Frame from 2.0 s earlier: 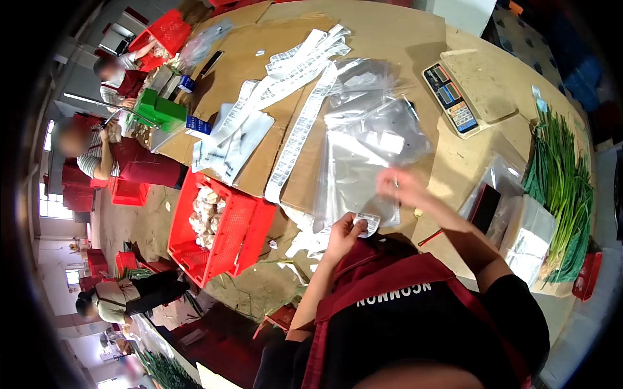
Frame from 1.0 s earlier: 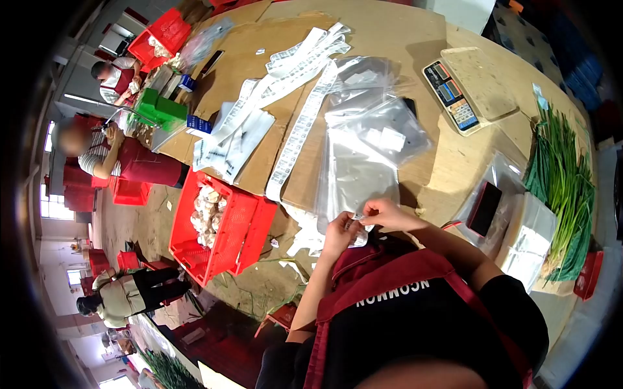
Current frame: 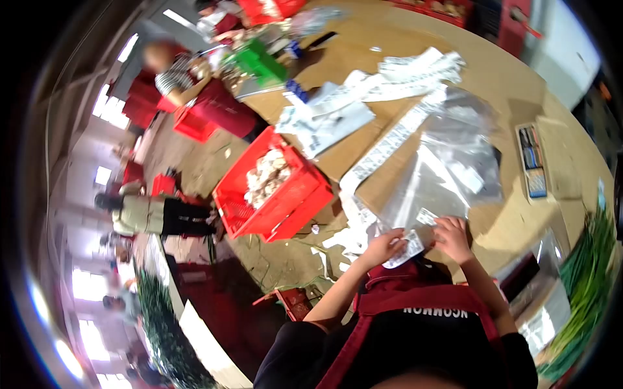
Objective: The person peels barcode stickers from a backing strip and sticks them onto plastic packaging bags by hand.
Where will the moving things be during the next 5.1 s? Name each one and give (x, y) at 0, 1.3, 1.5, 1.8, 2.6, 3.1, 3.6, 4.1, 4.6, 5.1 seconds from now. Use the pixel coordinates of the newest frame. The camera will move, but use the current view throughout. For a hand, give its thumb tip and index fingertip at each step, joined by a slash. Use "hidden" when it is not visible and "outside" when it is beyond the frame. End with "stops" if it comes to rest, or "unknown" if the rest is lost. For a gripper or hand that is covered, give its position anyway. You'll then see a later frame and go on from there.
white barcode sticker: (426, 217) (480, 170) (479, 177) (479, 177) (479, 177) (479, 177) hidden hidden hidden hidden
white barcode sticker: hidden hidden hidden hidden (421, 235) (421, 233) (444, 208) (444, 210) (473, 189) hidden
clear plastic bag: (426, 199) (467, 166) (473, 170) (473, 170) hidden hidden hidden hidden hidden hidden
clear plastic bag: hidden (442, 204) (442, 204) (442, 204) (442, 204) (442, 204) (442, 204) (437, 203) (467, 175) (470, 170)
left hand: (404, 242)/(404, 231) (402, 249)/(409, 236) (407, 254)/(411, 236) (409, 248)/(414, 233) (416, 240)/(416, 236) (419, 238)/(417, 236) (412, 244)/(407, 243) (410, 242)/(407, 243) (410, 239)/(410, 235) (413, 237)/(405, 239)
right hand: (436, 242)/(438, 234) (500, 183)/(500, 181) (457, 216)/(458, 212) (429, 235)/(427, 232) (426, 237)/(428, 237) (423, 238)/(426, 238) (442, 227)/(445, 216) (441, 231)/(444, 229) (493, 190)/(497, 183) (428, 231)/(433, 229)

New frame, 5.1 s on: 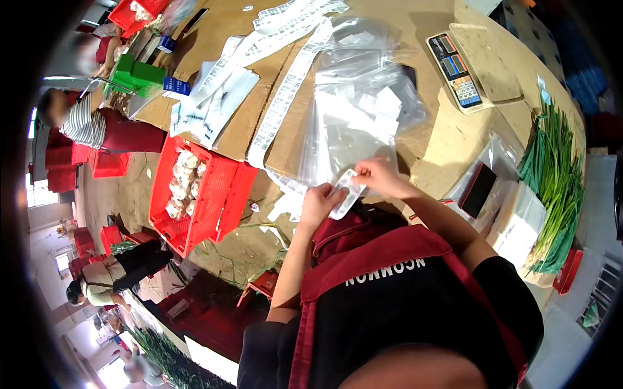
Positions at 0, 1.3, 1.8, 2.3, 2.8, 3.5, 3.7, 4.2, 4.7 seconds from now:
long barcode sticker backing strip: (257, 156) (261, 150) (259, 153) (260, 152) (251, 162) (250, 168) (250, 165) (251, 160) (253, 158)
white barcode sticker: (349, 178) (349, 187) (366, 155) hidden hidden hidden hidden hidden hidden
clear plastic bag: (356, 146) (356, 146) (356, 146) (358, 146) (349, 142) (357, 144) (388, 102) (379, 97) hidden
left hand: (340, 194)/(333, 198) (350, 190)/(347, 192) (340, 185)/(338, 188) (337, 190)/(334, 195) (342, 195)/(339, 198) (351, 205)/(345, 203) (352, 204)/(344, 202) (361, 199)/(359, 198) (349, 192)/(345, 192)
right hand: (353, 181)/(359, 177) (355, 192)/(358, 188) (370, 174)/(370, 159) (367, 178)/(366, 163) (370, 178)/(365, 164) (379, 167)/(372, 161) (444, 107)/(443, 106) (363, 204)/(362, 195) (356, 189)/(360, 188)

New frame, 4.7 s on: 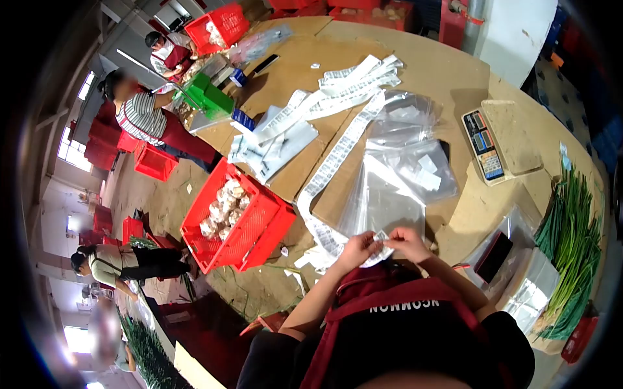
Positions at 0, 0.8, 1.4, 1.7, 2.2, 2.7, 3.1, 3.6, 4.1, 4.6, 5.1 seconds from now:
long barcode sticker backing strip: (305, 199) (315, 197) (318, 193) (319, 194) (319, 194) (315, 195) (315, 193) (303, 203) stops
white barcode sticker: (381, 236) (402, 214) (398, 213) (398, 214) (436, 180) hidden hidden hidden hidden hidden hidden
white barcode sticker: hidden hidden hidden hidden hidden (386, 240) (382, 231) (398, 216) (413, 201) (426, 187) (427, 186)
clear plastic bag: (391, 202) (391, 202) (391, 202) (392, 205) (424, 167) (424, 169) hidden hidden hidden hidden hidden
clear plastic bag: hidden hidden hidden hidden (394, 206) (394, 206) (394, 206) (394, 206) (391, 201) (414, 170) (414, 171)
left hand: (380, 243)/(376, 243) (367, 244)/(365, 248) (367, 242)/(369, 245) (372, 243)/(371, 247) (376, 239)/(376, 242) (384, 246)/(386, 243) (383, 236)/(376, 239) (371, 237)/(370, 230) (374, 243)/(372, 244) (368, 237)/(366, 241) (388, 249)/(385, 246)
right hand: (386, 242)/(389, 242) (421, 210)/(420, 209) (406, 238)/(406, 232) (404, 238)/(406, 237) (451, 187)/(450, 186) (388, 247)/(387, 244) (383, 241)/(385, 240) (404, 229)/(407, 215) (404, 235)/(403, 228) (466, 179)/(469, 176) (395, 248)/(392, 240)

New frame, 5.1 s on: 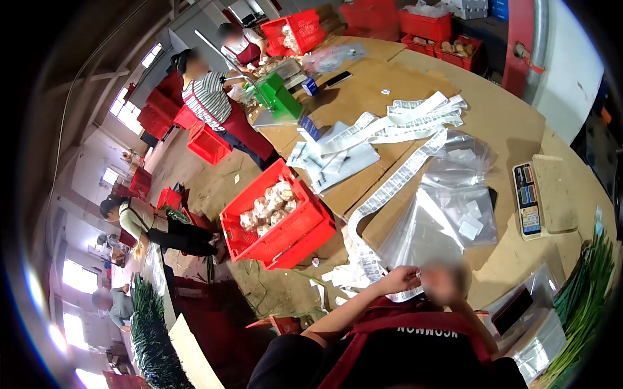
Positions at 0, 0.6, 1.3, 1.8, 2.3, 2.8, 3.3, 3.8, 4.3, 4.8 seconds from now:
long barcode sticker backing strip: (354, 219) (356, 219) (357, 220) (358, 219) (360, 220) (356, 225) (359, 224) (359, 224) (362, 236) (389, 245)
white barcode sticker: hidden (441, 254) (444, 252) (474, 226) hidden hidden hidden hidden hidden hidden
white barcode sticker: hidden hidden hidden hidden (417, 273) (420, 259) (441, 256) stops
clear plastic bag: (430, 238) (430, 238) (432, 245) (468, 214) (469, 215) hidden hidden hidden hidden hidden
left hand: (420, 281)/(419, 278) (410, 272)/(401, 273) (401, 275)/(404, 274) (406, 270)/(401, 275) (412, 279)/(417, 274) (411, 267)/(402, 269) (405, 268)/(410, 259) (408, 265)/(410, 261) (403, 250)/(404, 238) (378, 213)/(376, 206)
right hand: (426, 281)/(426, 274) (442, 259)/(448, 256) (440, 279)/(442, 265) (495, 234)/(495, 231) (419, 280)/(421, 274) (425, 261)/(430, 261) (439, 271)/(449, 252) (438, 270)/(450, 247) (442, 286)/(439, 278) (515, 268)/(512, 258)

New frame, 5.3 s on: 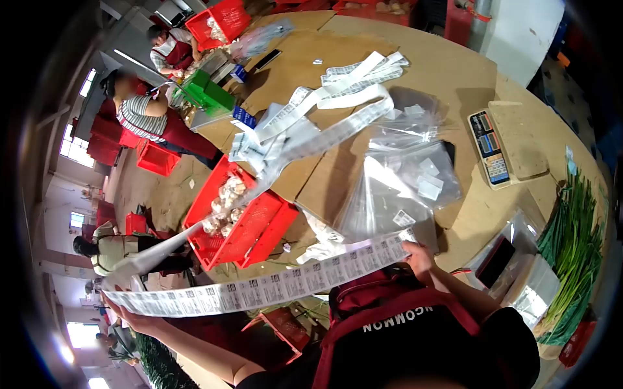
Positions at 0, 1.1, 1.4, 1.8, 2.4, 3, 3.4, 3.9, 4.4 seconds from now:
long barcode sticker backing strip: (224, 297) (333, 243) (281, 232) (313, 229) (299, 195) stops
stack of clear plastic bags: (397, 175) (397, 175) (397, 175) (397, 175) (397, 175) (397, 165) (395, 164) (390, 163) (390, 167)
clear plastic bag: (395, 202) (392, 213) (394, 214) (416, 175) (426, 166) hidden hidden hidden hidden
left hand: (121, 307)/(109, 296) (351, 252)/(352, 253) (272, 234)/(275, 236) (336, 238)/(342, 239) (397, 256)/(407, 229) (380, 247)/(391, 224) (350, 214)/(333, 201) (355, 210)/(343, 209) (350, 207)/(350, 208)
right hand: (405, 242)/(402, 238) (412, 253)/(412, 233) (411, 239)/(413, 235) (439, 182)/(437, 182) (413, 222)/(418, 203) (424, 139)/(432, 135) (427, 187)/(429, 181) (404, 216)/(408, 207) (412, 225)/(415, 229)

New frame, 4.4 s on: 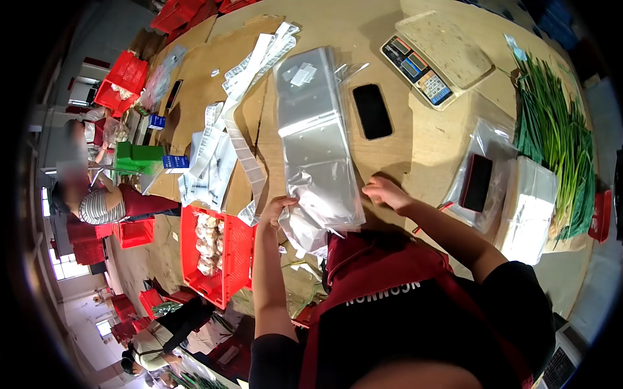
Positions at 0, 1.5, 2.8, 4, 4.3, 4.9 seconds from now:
long barcode sticker backing strip: (253, 209) (308, 276) (286, 241) (282, 233) stops
stack of clear plastic bags: (316, 141) (320, 160) stops
white barcode sticker: hidden hidden (342, 229) (342, 198) (340, 180) (337, 140)
clear plastic bag: hidden (328, 194) (328, 194) (336, 194) (316, 155) (308, 124)
left hand: (296, 199)/(299, 199) (299, 281)/(299, 285) (329, 245)/(329, 238) (318, 250)/(319, 251) (327, 245)/(327, 239) (324, 248)/(323, 250)
right hand: (363, 189)/(370, 191) (371, 210)/(373, 185) (333, 243)/(333, 234) (344, 199)/(342, 199) (337, 175)/(336, 169) (342, 205)/(336, 191)

